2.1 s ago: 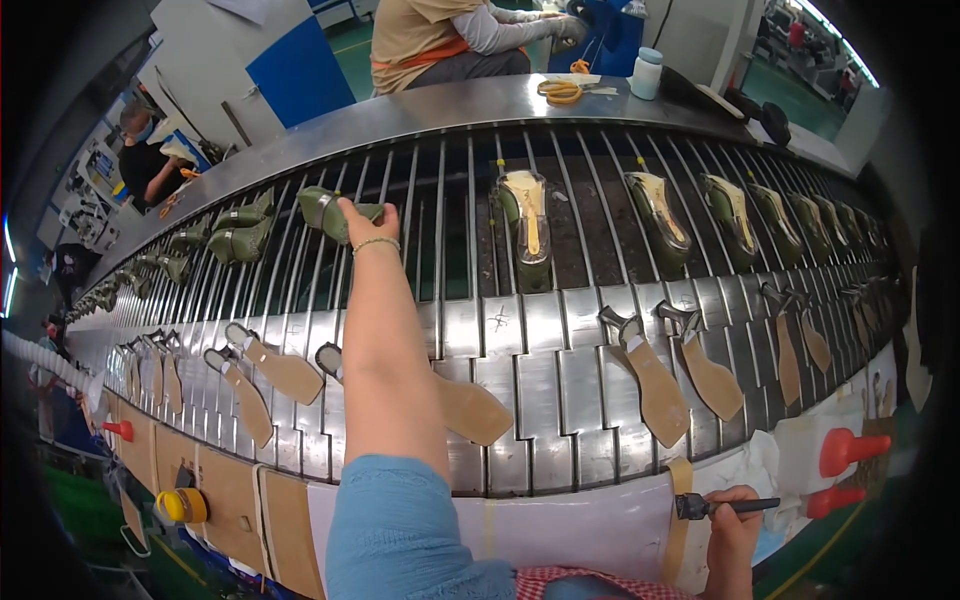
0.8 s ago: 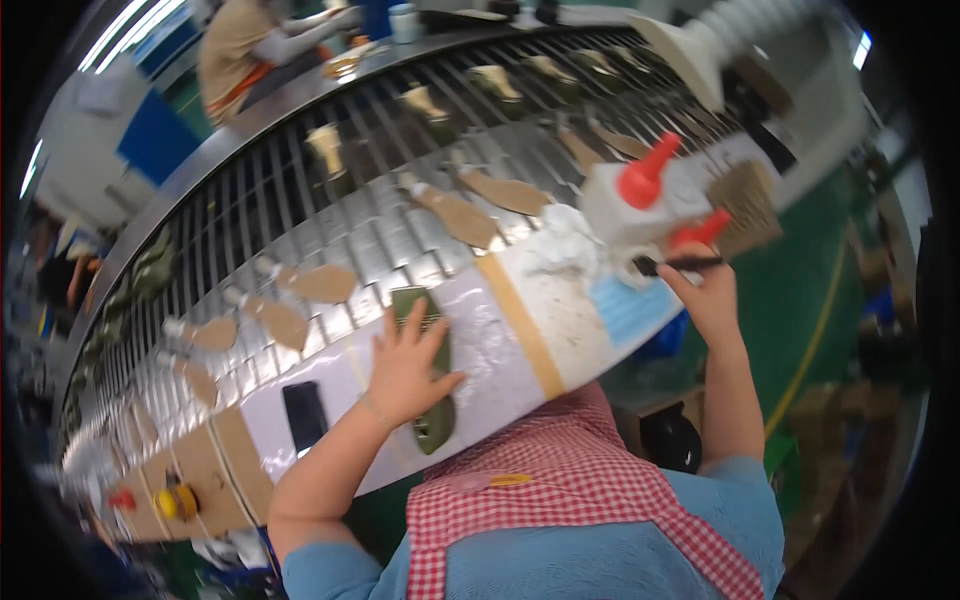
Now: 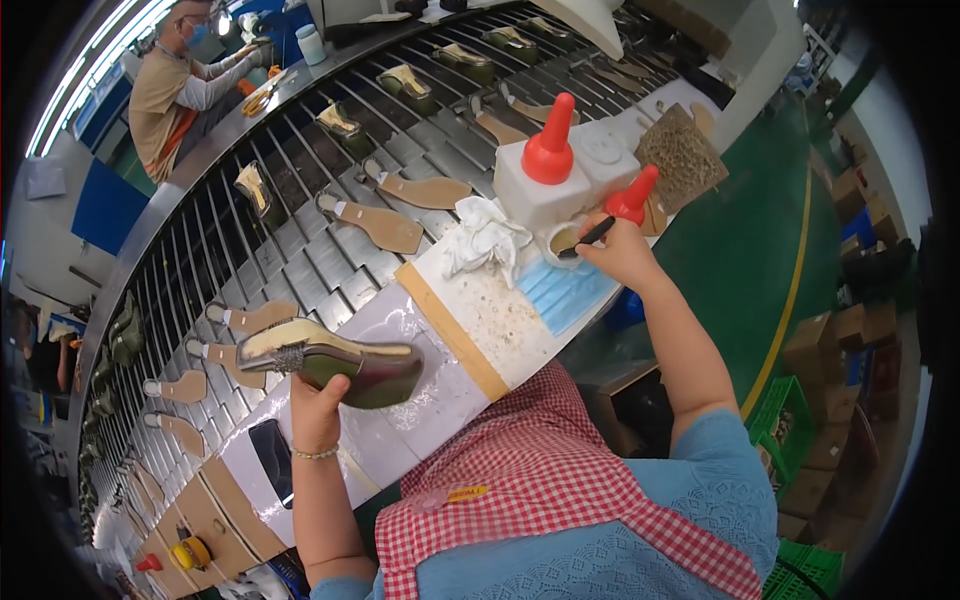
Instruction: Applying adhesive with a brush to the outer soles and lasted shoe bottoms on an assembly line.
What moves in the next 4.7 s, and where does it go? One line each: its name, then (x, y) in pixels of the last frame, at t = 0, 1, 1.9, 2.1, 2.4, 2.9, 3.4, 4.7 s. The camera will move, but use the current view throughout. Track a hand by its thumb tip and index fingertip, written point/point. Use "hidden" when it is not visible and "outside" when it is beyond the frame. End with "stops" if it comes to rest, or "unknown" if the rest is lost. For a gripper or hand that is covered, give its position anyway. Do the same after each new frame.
black glue brush: (588, 237) (563, 347) (503, 446) (519, 378) (485, 386) (489, 441) (503, 451) (585, 250)
olive green lasted shoe: (330, 364) (449, 405) (440, 412) (364, 392) (410, 425) (425, 437) (431, 438) (380, 430)
left hand: (344, 379)/(324, 343) (454, 399)/(415, 376) (454, 407)/(402, 375) (403, 431)/(384, 361) (381, 464)/(427, 393) (400, 487)/(441, 404) (399, 486)/(451, 401) (327, 448)/(393, 405)
right hand: (585, 249)/(587, 235) (567, 350)/(558, 334) (486, 458)/(483, 444) (524, 383)/(516, 359) (487, 377)/(477, 367) (472, 467)/(464, 446) (482, 473)/(479, 455) (596, 238)/(589, 250)

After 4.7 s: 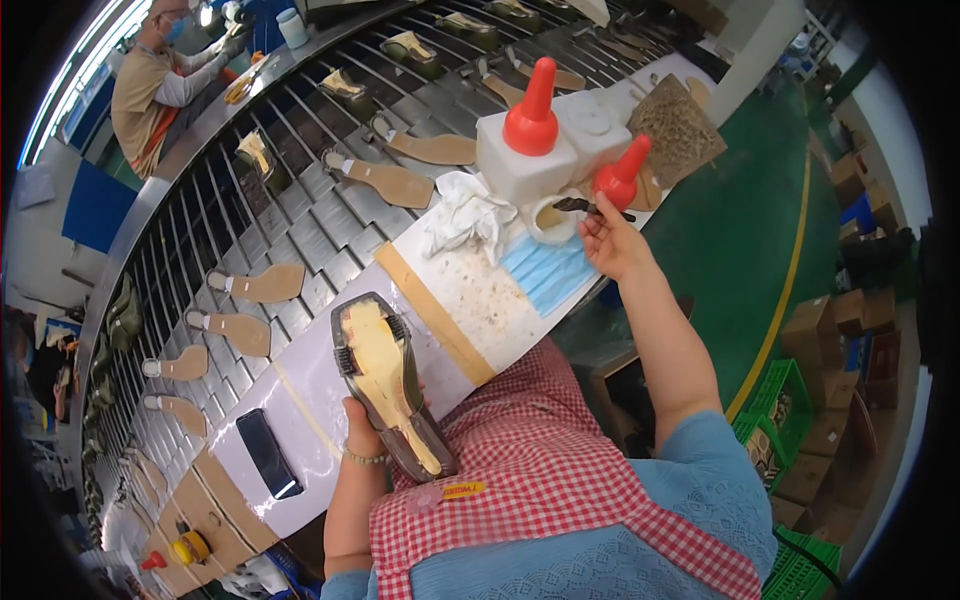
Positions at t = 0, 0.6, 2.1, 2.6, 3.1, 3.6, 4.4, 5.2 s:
black glue brush: (588, 207) (500, 401) (470, 361) (452, 372) (442, 388) (442, 355) (406, 293) (407, 296)
olive green lasted shoe: (387, 384) (437, 382) (383, 437) (386, 444) (379, 445) (319, 416) (196, 216) (215, 207)
left hand: (334, 402)/(400, 361) (380, 368)/(443, 360) (431, 454)/(349, 418) (427, 470)/(348, 424) (431, 479)/(355, 425) (310, 449)/(297, 390) (193, 221)/(187, 202) (170, 318)/(149, 318)
right hand: (598, 195)/(592, 208) (493, 423)/(482, 403) (455, 374)/(453, 357) (433, 382)/(436, 369) (426, 406)/(428, 392) (430, 367)/(430, 353) (399, 302)/(407, 288) (400, 298)/(408, 285)

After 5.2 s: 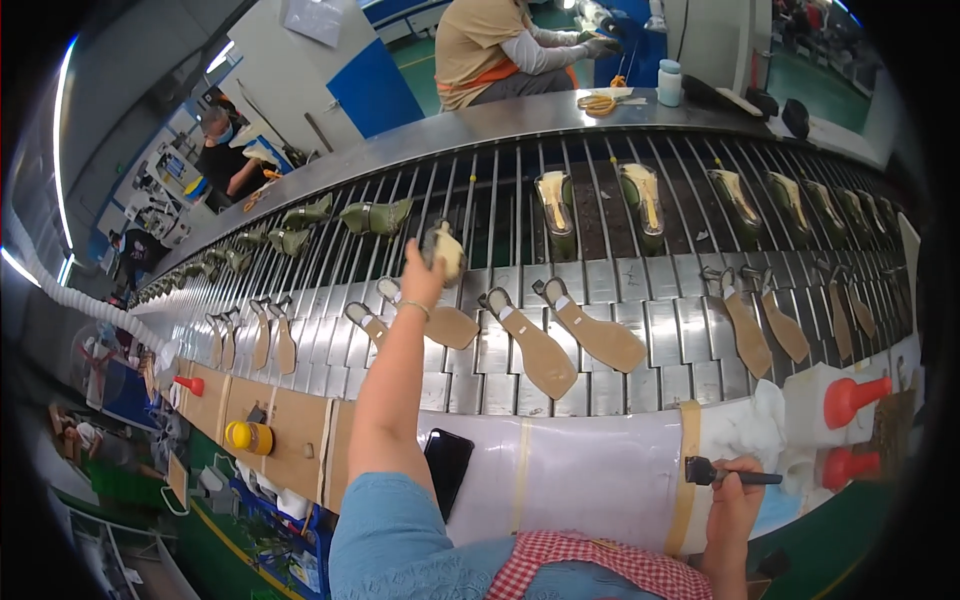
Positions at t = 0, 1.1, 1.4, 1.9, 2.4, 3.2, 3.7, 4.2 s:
black glue brush: (730, 475) (802, 476) (806, 479) (797, 478) (715, 593) outside (709, 583) outside
olive green lasted shoe: (444, 252) (518, 449) (536, 440) (554, 507) (597, 544) (593, 555) (569, 509) (591, 560)
left hand: (442, 265)/(415, 242) (539, 447)/(529, 430) (566, 467)/(566, 443) (604, 554)/(593, 482) (618, 555)/(612, 519) (618, 571)/(609, 538) (573, 570)/(597, 509) outside/(620, 565)
right hand: (729, 476)/(733, 465) (794, 482)/(803, 475) (796, 483)/(803, 477) (810, 475)/(797, 480) (712, 598)/(723, 581) outside (717, 589)/(715, 572) outside

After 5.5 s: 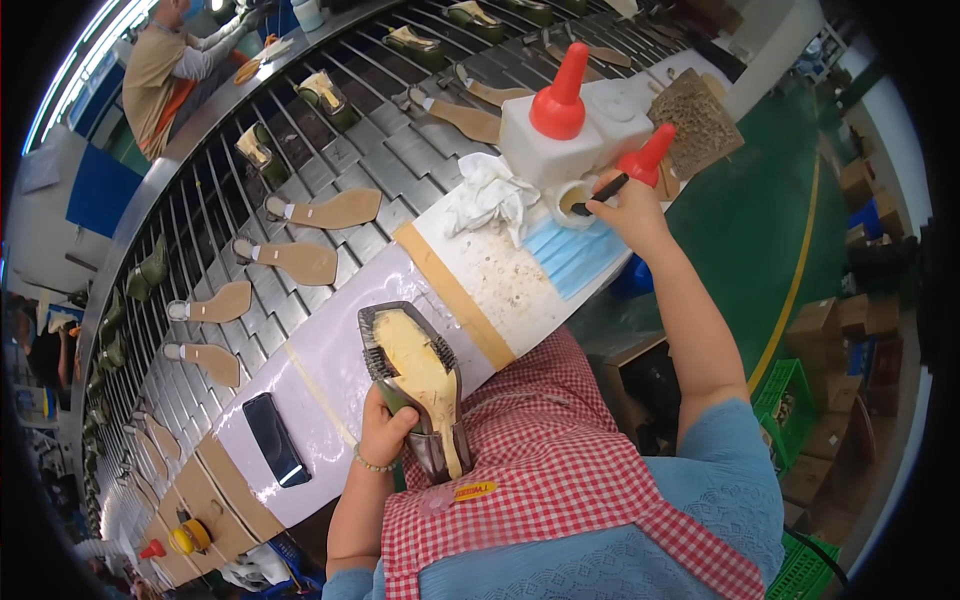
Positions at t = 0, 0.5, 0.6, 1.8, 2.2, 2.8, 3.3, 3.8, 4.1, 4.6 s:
black glue brush: (602, 195) (613, 204) (608, 202) (527, 441) (540, 383) (471, 373) (468, 381) (452, 402) (449, 417) (469, 351)
olive green lasted shoe: (415, 385) (395, 383) (392, 385) (430, 394) (360, 383) (392, 437) (391, 439) (389, 443) (387, 443) (264, 385)
left hand: (410, 410)/(415, 371) (377, 402)/(391, 360) (371, 400)/(388, 359) (420, 388)/(426, 356) (370, 398)/(364, 358) (440, 447)/(368, 412) (439, 451)/(367, 415) (435, 455)/(364, 422) (427, 452)/(395, 421) (243, 380)/(253, 349)
right hand: (593, 204)/(602, 189) (620, 194)/(616, 201) (617, 194)/(613, 205) (507, 458)/(511, 441) (533, 403)/(527, 376) (459, 385)/(455, 367) (447, 388)/(451, 374) (434, 421)/(434, 404) (430, 424)/(430, 412) (454, 360)/(456, 341)

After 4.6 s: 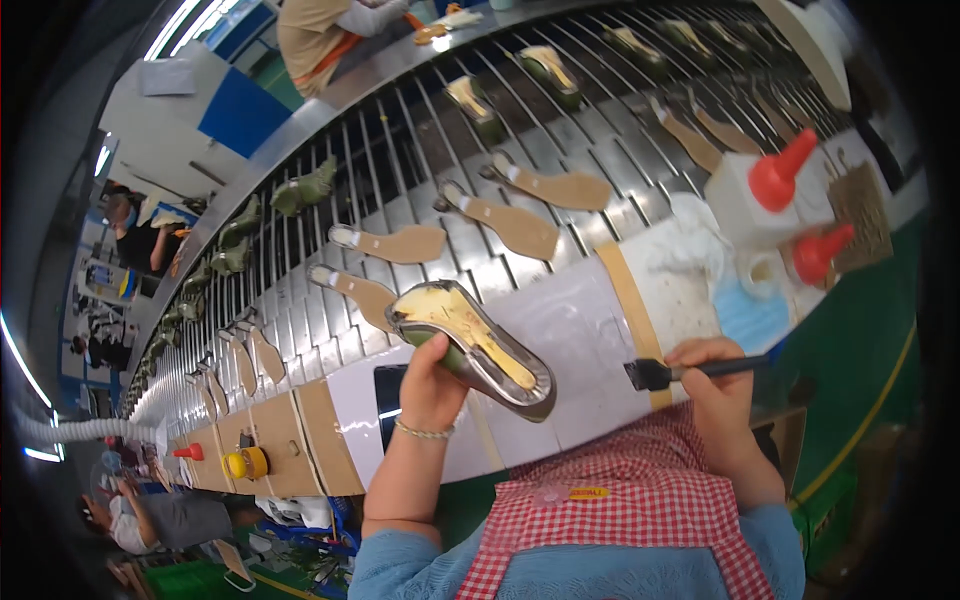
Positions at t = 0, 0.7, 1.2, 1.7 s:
black glue brush: (698, 369) (654, 284) (648, 253) (692, 282)
olive green lasted shoe: (473, 348) (378, 146) (398, 141) (398, 141)
olive green lasted shoe: (305, 189) (305, 189) (306, 184) (311, 163)
left hand: (436, 335)/(449, 306) (373, 159)/(367, 140) (308, 180)/(316, 180) (302, 211)/(304, 207)
right hand: (682, 373)/(688, 358) (643, 290)/(653, 277) (637, 256)/(649, 246) (682, 288)/(691, 273)

